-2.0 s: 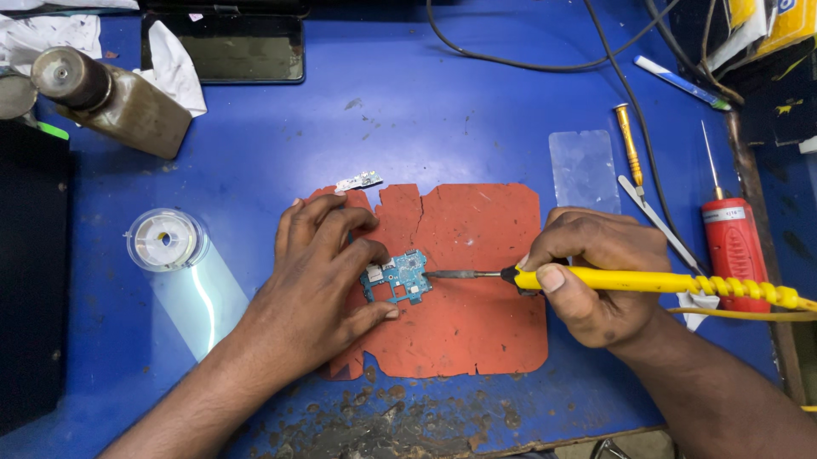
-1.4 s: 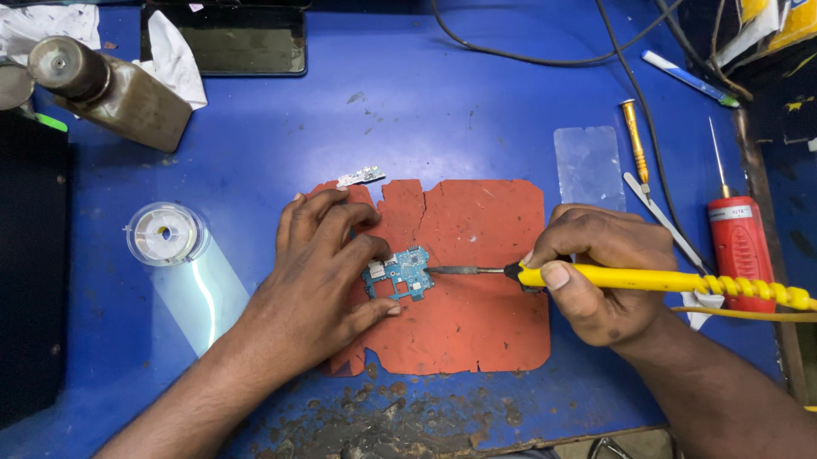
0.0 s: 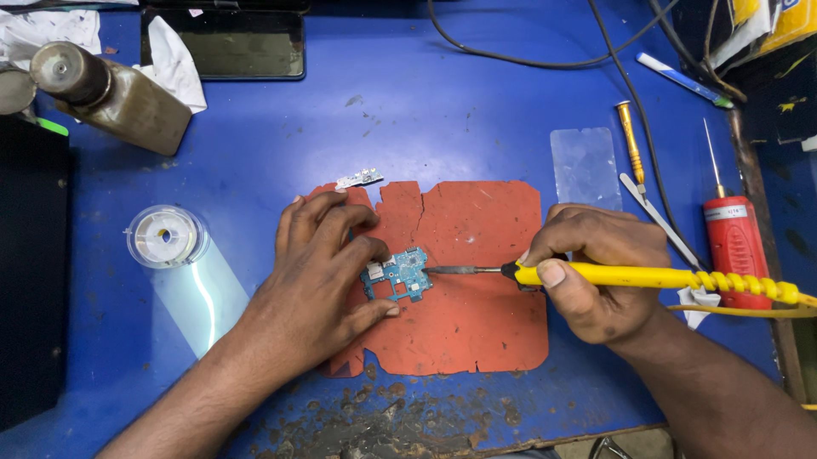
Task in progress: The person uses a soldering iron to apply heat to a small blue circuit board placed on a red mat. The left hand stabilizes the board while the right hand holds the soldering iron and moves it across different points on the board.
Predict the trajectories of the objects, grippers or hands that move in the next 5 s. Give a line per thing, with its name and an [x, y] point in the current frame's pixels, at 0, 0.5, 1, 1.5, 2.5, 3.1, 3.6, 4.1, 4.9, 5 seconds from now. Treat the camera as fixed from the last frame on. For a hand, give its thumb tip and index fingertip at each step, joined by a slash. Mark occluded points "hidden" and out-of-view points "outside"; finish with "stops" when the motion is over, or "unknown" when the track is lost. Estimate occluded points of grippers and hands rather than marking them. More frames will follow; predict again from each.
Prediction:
right hand: [544, 258]/[540, 260] [544, 259]/[542, 261] [543, 258]/[541, 260] [544, 261]/[539, 260] [543, 263]/[540, 261] [547, 260]/[560, 255] stops

